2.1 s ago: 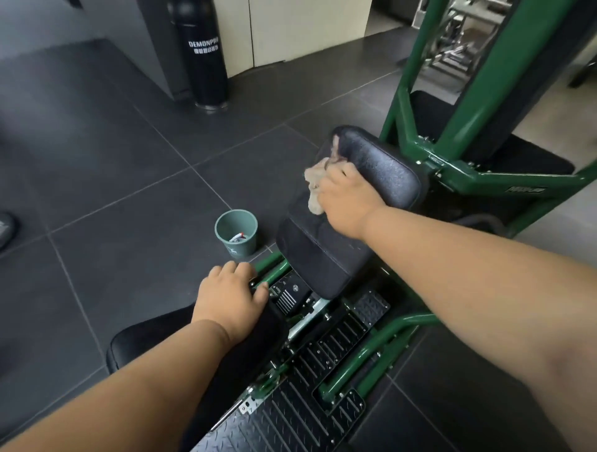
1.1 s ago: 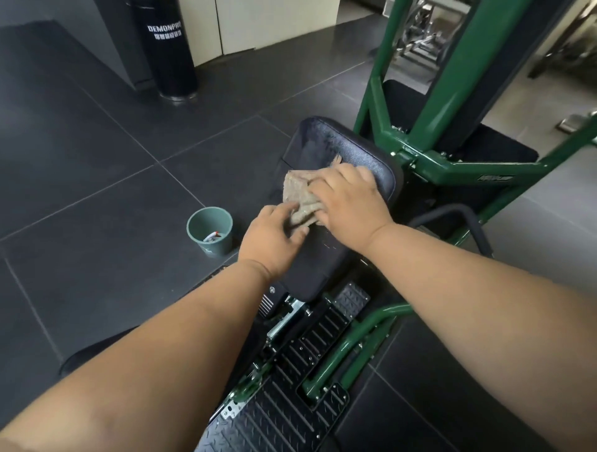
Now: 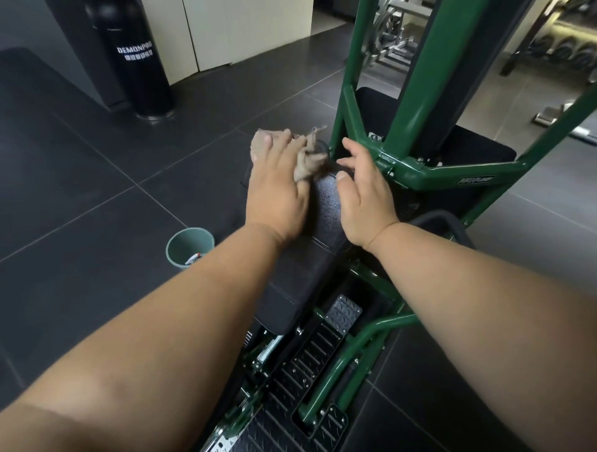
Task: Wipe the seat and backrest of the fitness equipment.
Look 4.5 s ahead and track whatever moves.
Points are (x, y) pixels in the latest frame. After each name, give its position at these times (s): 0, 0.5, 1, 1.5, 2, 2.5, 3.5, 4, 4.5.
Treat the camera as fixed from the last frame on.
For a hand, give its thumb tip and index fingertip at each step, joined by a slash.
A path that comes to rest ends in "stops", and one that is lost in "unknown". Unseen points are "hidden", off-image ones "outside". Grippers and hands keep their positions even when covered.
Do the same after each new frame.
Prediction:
beige cleaning cloth: (291, 152) (312, 142) (320, 142) (361, 192) (309, 271) (356, 159) (266, 131) (226, 209) (227, 251)
left hand: (297, 177)/(300, 145) (320, 154)/(325, 159) (316, 147)/(317, 153) (372, 219)/(373, 205) (312, 303)/(326, 282) (353, 166)/(344, 169) (275, 137)/(273, 138) (233, 230)/(221, 218) (237, 252)/(236, 243)
right hand: (344, 175)/(347, 144) (360, 177)/(347, 168) (357, 168)/(344, 182) (363, 205)/(348, 203) (395, 188)/(373, 188) (406, 138)/(374, 141) (365, 156)/(345, 152) (339, 153)/(333, 168) (334, 154)/(330, 167)

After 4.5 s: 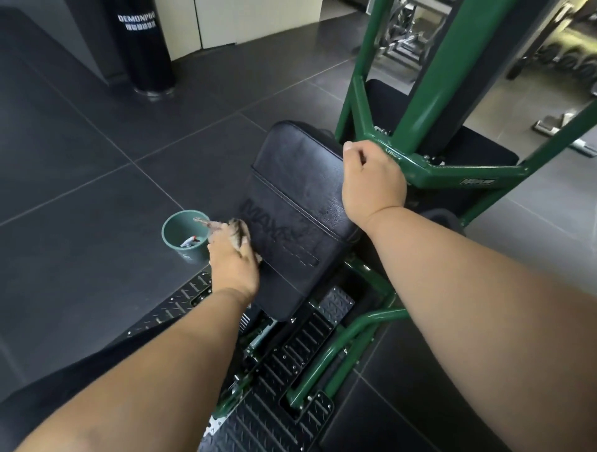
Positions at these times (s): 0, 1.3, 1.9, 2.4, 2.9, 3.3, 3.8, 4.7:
beige cleaning cloth: (233, 235) (326, 211) (301, 264) (316, 265) (304, 285) (263, 265) (245, 195) (300, 297)
left hand: (244, 236)/(242, 227) (349, 240)/(341, 198) (304, 299)/(311, 255) (321, 298)/(337, 273) (324, 307)/(331, 295) (277, 306)/(283, 264) (257, 189)/(260, 189) (296, 284)/(308, 288)
right hand: (352, 144)/(346, 156) (357, 141)/(354, 167) (351, 141)/(347, 163) (351, 141)/(347, 161) (351, 140)/(347, 160) (349, 149)/(350, 155) stops

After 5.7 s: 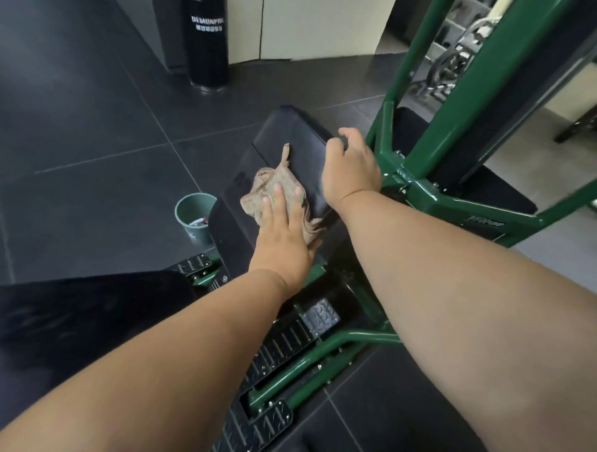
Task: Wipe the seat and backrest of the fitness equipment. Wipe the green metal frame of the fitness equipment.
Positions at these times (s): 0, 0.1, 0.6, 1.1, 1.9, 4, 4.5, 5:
beige cleaning cloth: (279, 194) (278, 194) (326, 151) (377, 198) (333, 153) (329, 165) (365, 203) (321, 175)
left hand: (318, 235)/(288, 189) (318, 234)/(289, 188) (348, 195)/(343, 149) (392, 217)/(387, 195) (341, 143)/(328, 129) (343, 147)/(324, 130) (344, 149)/(325, 132) (341, 143)/(330, 137)
right hand: (337, 141)/(339, 129) (337, 142)/(339, 128) (379, 164)/(354, 152) (381, 187)/(364, 197) (337, 130)/(317, 137) (333, 162)/(327, 177) (362, 171)/(362, 191) (316, 186)/(313, 182)

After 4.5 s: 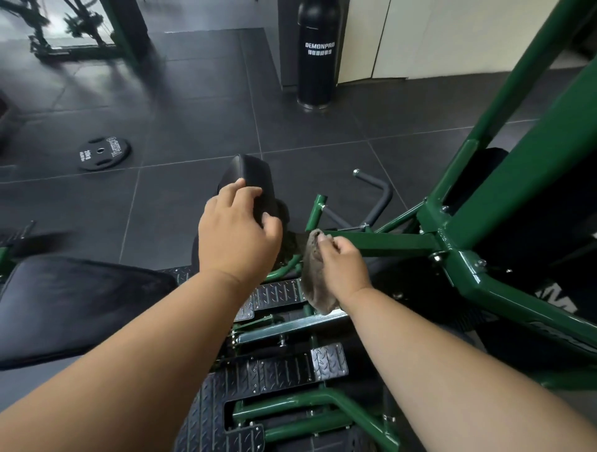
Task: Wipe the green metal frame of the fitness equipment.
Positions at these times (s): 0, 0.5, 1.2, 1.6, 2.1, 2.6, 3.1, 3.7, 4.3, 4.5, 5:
beige cleaning cloth: (317, 270) (287, 227) (306, 233) (323, 240) (337, 234) (319, 251) (361, 234) (340, 231) (353, 230) (404, 234) (407, 234)
left hand: (264, 213)/(257, 190) (266, 206)/(267, 195) (265, 208)/(266, 197) (265, 208)/(265, 197) (276, 211)/(275, 206) (276, 208)/(273, 203) (276, 209)/(272, 201) (299, 218)/(290, 222) (296, 222)/(287, 224) (303, 223)/(288, 224) (316, 229)/(300, 227)
right hand: (320, 234)/(321, 256) (271, 238)/(279, 231) (310, 222)/(310, 228) (328, 227)/(328, 239) (343, 231)/(342, 240) (324, 257)/(321, 258) (364, 230)/(363, 237) (345, 234)/(342, 239) (357, 232)/(353, 241) (409, 233)/(408, 237) (412, 232)/(406, 231)

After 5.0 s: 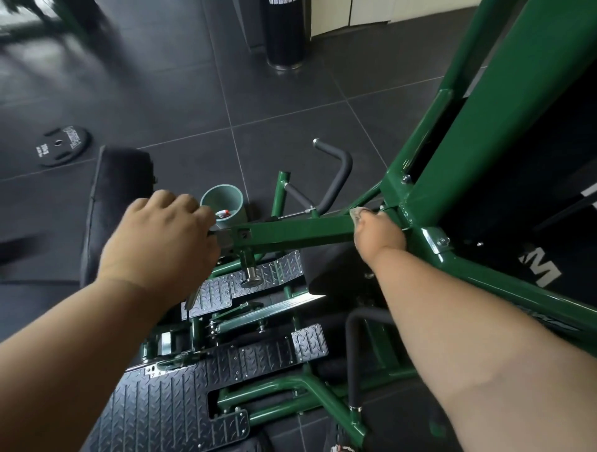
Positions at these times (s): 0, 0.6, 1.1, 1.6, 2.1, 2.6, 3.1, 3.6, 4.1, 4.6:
beige cleaning cloth: (358, 215) (347, 211) (313, 212) (319, 208) (318, 214) (362, 211) (380, 209) (361, 218) (351, 239) (278, 259)
left hand: (209, 234)/(196, 231) (266, 245)/(256, 230) (259, 248)/(246, 232) stops
right hand: (362, 212)/(358, 211) (348, 213)/(346, 217) (323, 213)/(309, 209) (326, 206)/(315, 211) (318, 220)/(317, 224) (362, 221)/(357, 215) (382, 229)/(379, 217) (354, 243)/(356, 229) (351, 239)/(357, 228) (278, 254)/(279, 259)

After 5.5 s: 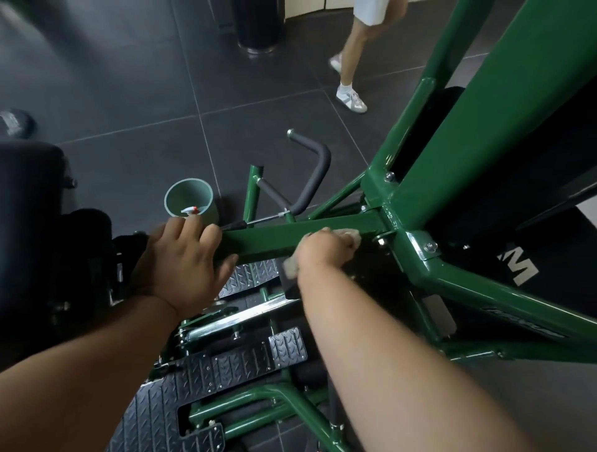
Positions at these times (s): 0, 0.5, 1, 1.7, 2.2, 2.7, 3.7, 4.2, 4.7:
beige cleaning cloth: (328, 246) (236, 226) (269, 251) (268, 240) (316, 245) (335, 232) (407, 167) (478, 83) (471, 112)
left hand: (230, 255)/(206, 244) (209, 254)/(201, 248) (210, 256)/(202, 248) (209, 258)/(202, 248) (209, 259)/(201, 247) (209, 258)/(201, 246) (213, 253)/(200, 248) (213, 257)/(200, 250) (359, 206)/(352, 189)
right hand: (328, 241)/(335, 232) (248, 247)/(243, 245) (254, 228)/(247, 230) (278, 237)/(274, 236) (312, 219)/(307, 221) (329, 225)/(336, 225) (428, 157)/(426, 144) (500, 122)/(499, 76) (486, 145)/(483, 94)

